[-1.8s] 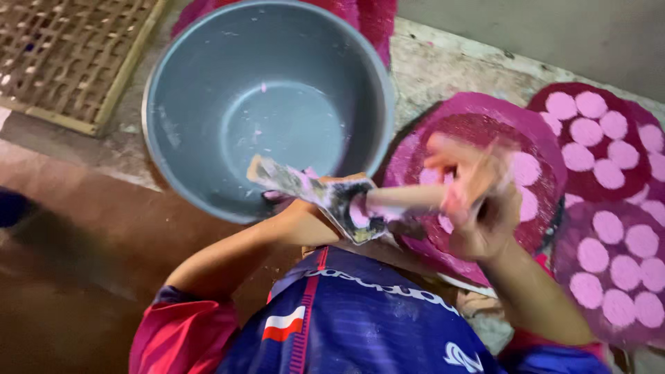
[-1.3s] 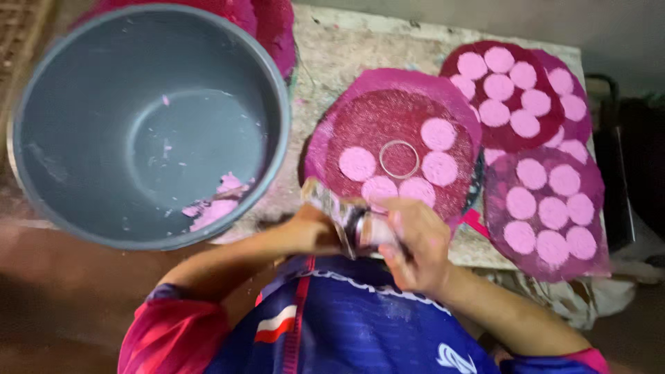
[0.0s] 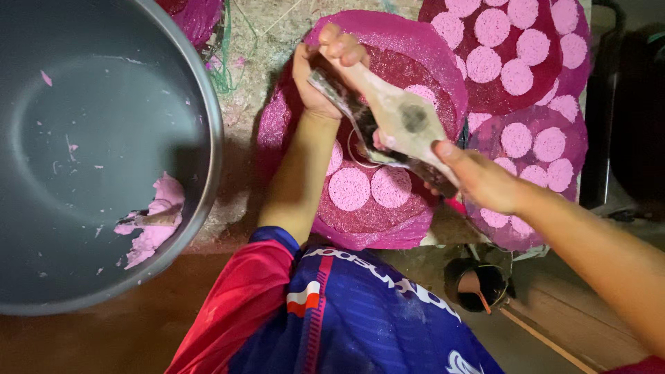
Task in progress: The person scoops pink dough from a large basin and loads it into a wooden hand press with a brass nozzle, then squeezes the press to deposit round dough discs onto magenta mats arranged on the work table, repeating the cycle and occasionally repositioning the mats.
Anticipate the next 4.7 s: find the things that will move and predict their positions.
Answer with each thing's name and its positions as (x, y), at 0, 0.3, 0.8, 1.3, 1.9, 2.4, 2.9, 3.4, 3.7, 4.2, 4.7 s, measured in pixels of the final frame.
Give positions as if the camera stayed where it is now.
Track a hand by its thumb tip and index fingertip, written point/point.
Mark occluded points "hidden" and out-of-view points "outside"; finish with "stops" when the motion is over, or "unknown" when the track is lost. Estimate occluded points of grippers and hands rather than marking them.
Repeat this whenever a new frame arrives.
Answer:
wooden hand press with brass nozzle: (395, 125) (396, 131) (391, 111) (397, 118) (460, 151) (502, 198) (489, 203) (447, 192) (435, 195) (343, 182) (340, 177)
white ring mold: (368, 148) (368, 148) (368, 148) (368, 148) (368, 148) (371, 148) (335, 118) (320, 168) (321, 182) (313, 188) (313, 188)
left hand: (298, 42)/(322, 42) (313, 53)/(334, 53) (319, 15)/(335, 21) (332, 24)/(348, 30) (364, 146)/(382, 100) (373, 182)/(385, 112) (286, 114)/(286, 94) (315, 200)/(320, 187) (322, 208)/(325, 180) (240, 91)/(267, 121) (252, 106)/(265, 126)
right hand: (444, 144)/(425, 179) (441, 152)/(430, 192) (423, 143)/(418, 171) (436, 143)/(428, 175) (482, 218)/(441, 228) (500, 267)/(463, 225) (490, 280)/(456, 231) (455, 265)/(420, 219) (451, 261)/(415, 220) (383, 194)/(387, 228) (363, 197)/(383, 215)

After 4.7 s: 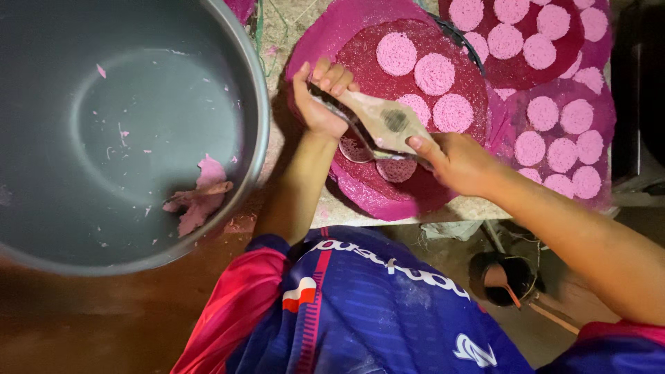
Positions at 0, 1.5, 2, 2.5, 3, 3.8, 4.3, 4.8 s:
wooden hand press with brass nozzle: (387, 125) (395, 104) (535, 139) (535, 143) (431, 278) (71, 234) (21, 225) (24, 218)
white ring mold: (359, 142) (359, 142) (367, 102) (383, 98) (375, 85) stops
dough-covered spatula: (199, 192) (199, 192) (199, 192) (199, 192) (199, 192) (182, 182) (170, 175) (204, 142)
left hand: (304, 60)/(316, 79) (353, 119)/(349, 73) (375, 133)/(361, 56) (423, 154)/(435, 73) (412, 292)/(425, 264) (132, 240)/(138, 223) (17, 215)/outside (34, 207)/outside
right hand: (411, 141)/(427, 165) (434, 142)/(417, 144) (549, 188)/(510, 167) (529, 200)/(508, 197) (508, 297)/(477, 235) (76, 139)/outside (196, 168)/(204, 163) (228, 130)/(234, 127)

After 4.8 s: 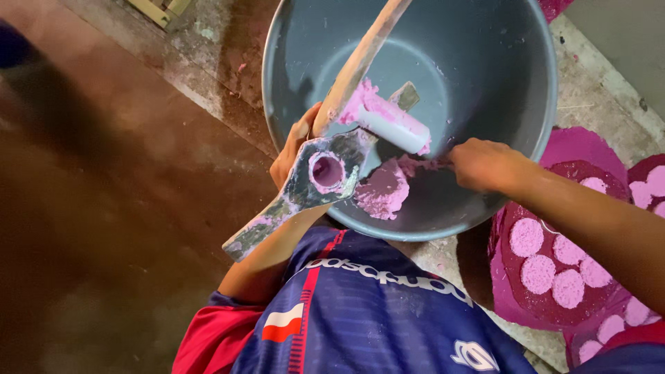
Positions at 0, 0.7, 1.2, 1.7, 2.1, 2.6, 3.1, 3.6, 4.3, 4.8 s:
wooden hand press with brass nozzle: (335, 148) (344, 139) (411, 182) (396, 176) (385, 163) (376, 147) (381, 155) (343, 80) (314, 62) outside
dough-covered spatula: (428, 164) (422, 225) (465, 191) (468, 192) (466, 210) (443, 184) (408, 180) (364, 155) (376, 193) (372, 190)
left hand: (346, 144)/(322, 112) (349, 146)/(329, 114) (404, 205)/(413, 145) (401, 200)/(405, 144) (401, 183)/(409, 132) (386, 167)/(389, 107) (383, 167)/(396, 109) (358, 103)/(346, 68) (331, 118)/(329, 92) (506, 340)/(521, 324)
right hand: (460, 172)/(456, 170) (452, 239)/(430, 226) (505, 224)/(492, 203) (564, 258)/(546, 239) (545, 267)/(539, 256) (534, 252)/(522, 233) (446, 228)/(442, 203) (415, 207)/(408, 175) (411, 218)/(400, 205) outside

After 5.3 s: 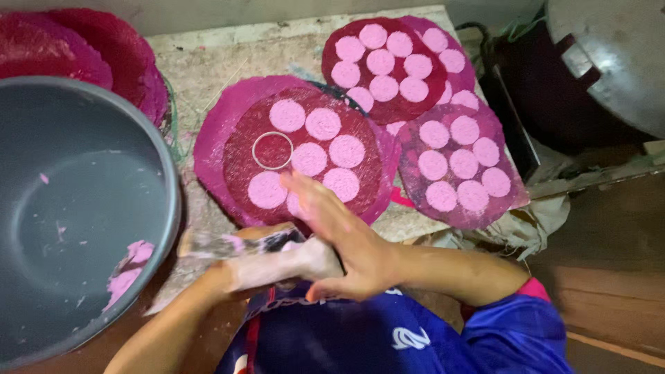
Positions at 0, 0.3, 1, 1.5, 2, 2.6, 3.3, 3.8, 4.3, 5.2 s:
wooden hand press with brass nozzle: (275, 257) (297, 210) (409, 177) (392, 177) (380, 181) (327, 180) (310, 164) (300, 169) (303, 158) (382, 125)
white ring mold: (272, 150) (272, 150) (272, 150) (272, 150) (275, 185) (258, 181) (258, 181) (258, 181) (258, 181) (241, 182)
left hand: (295, 267)/(304, 244) (279, 233)/(274, 189) (212, 146)/(197, 129) (236, 213)/(202, 183) (256, 212)/(259, 177) (204, 125)/(219, 114) (200, 116)/(217, 115) (197, 118)/(207, 119) (195, 105)/(207, 107) (264, 203)/(213, 175)
right hand: (318, 288)/(310, 194) (357, 282)/(321, 239) (374, 247)/(379, 201) (344, 240)/(342, 204) (334, 238)/(332, 209) (330, 171)/(334, 207) (297, 161)/(324, 185) (291, 165)/(312, 199) (294, 161)/(309, 180) (366, 167)/(351, 149)

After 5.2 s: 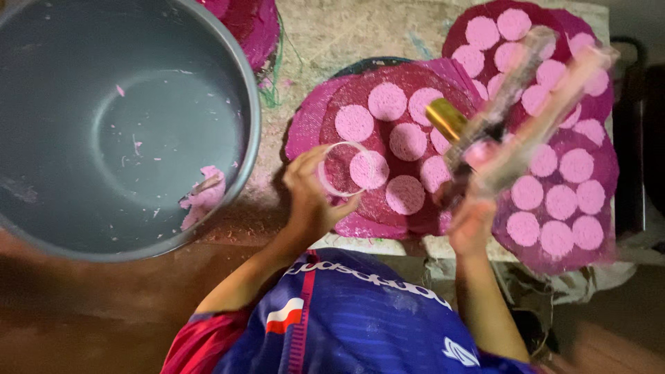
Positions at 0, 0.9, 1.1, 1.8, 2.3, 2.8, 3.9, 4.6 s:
wooden hand press with brass nozzle: (497, 140) (257, 61) stops
white ring mold: (345, 169) (272, 204) hidden hidden hidden hidden hidden hidden
round dark red mesh mat: (403, 143) (403, 143) (397, 154) (408, 159) (559, 218) (545, 215) (542, 209) (542, 209)
stack of magenta mesh mats: (384, 149) (384, 149) (380, 160) (382, 164) (382, 164) (382, 164) (387, 162) (396, 167)
left hand: (356, 195)/(322, 155) (283, 203)/(277, 181) (310, 168)/(308, 145) (357, 134)/(355, 130) (554, 167)/(556, 156) (537, 144)/(545, 121) (328, 170)/(298, 151) (321, 162)/(310, 143)
right hand: (487, 199)/(466, 166) (326, 66)/(336, 39) (456, 111)/(463, 94) (513, 151)/(516, 150) outside (661, 283)/outside (448, 159)/(470, 135) (473, 164)/(499, 152)

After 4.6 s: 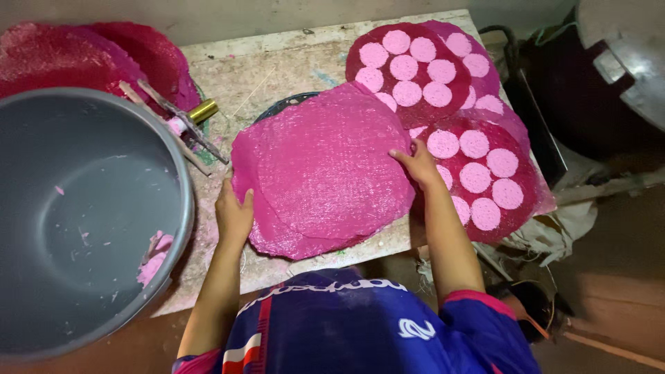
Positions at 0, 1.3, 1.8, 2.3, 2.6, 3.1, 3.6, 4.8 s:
wooden hand press with brass nozzle: (179, 125) (179, 125) (179, 125) (179, 125) (179, 125) (181, 103) (314, 110) (299, 165)
white ring mold: hidden hidden (227, 250) (227, 250) (246, 238) (257, 231) (270, 197) (270, 197)
stack of magenta mesh mats: (322, 171) (344, 111) (311, 153) (283, 155) stops
left hand: (251, 186)/(235, 172) (256, 162)/(229, 151) (250, 180)/(231, 166) (202, 244)/(189, 232) (227, 235)/(225, 232) (238, 231)/(235, 230) (258, 160)/(242, 134) (195, 133)/(217, 144)
right hand: (386, 148)/(407, 133) (446, 8)/outside (366, 116)/(382, 102) (162, 140)/(170, 94) (183, 151)/(188, 128) (164, 123)/(173, 109) (332, 152)/(327, 153) (304, 170)/(328, 182)

